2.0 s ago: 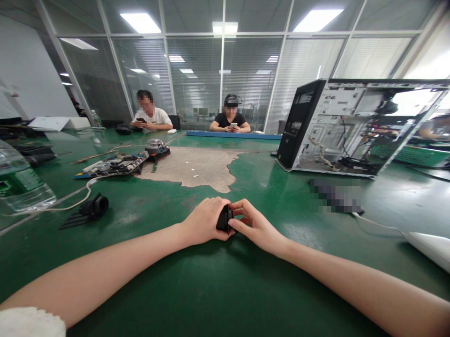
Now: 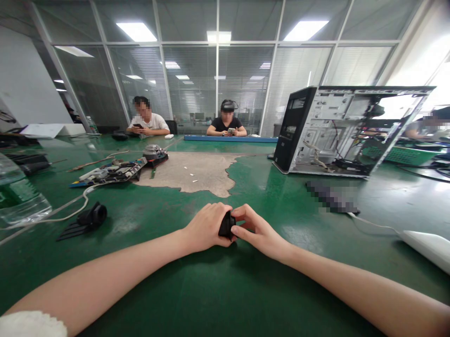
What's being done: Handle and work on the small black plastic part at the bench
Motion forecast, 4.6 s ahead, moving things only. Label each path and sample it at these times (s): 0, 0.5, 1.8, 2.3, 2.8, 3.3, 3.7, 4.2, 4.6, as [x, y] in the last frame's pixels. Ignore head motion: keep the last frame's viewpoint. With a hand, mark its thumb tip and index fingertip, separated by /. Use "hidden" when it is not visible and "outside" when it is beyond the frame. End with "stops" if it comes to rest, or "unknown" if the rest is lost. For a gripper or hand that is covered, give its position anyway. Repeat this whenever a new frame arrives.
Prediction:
small black plastic ring cap: [233, 223] [232, 225] [234, 214] [235, 221] [232, 224] [231, 227] [232, 228] [232, 228] [233, 223]
left hand: [231, 236]/[233, 213] [230, 238]/[232, 214] [230, 230]/[234, 203] [231, 236]/[234, 213] stops

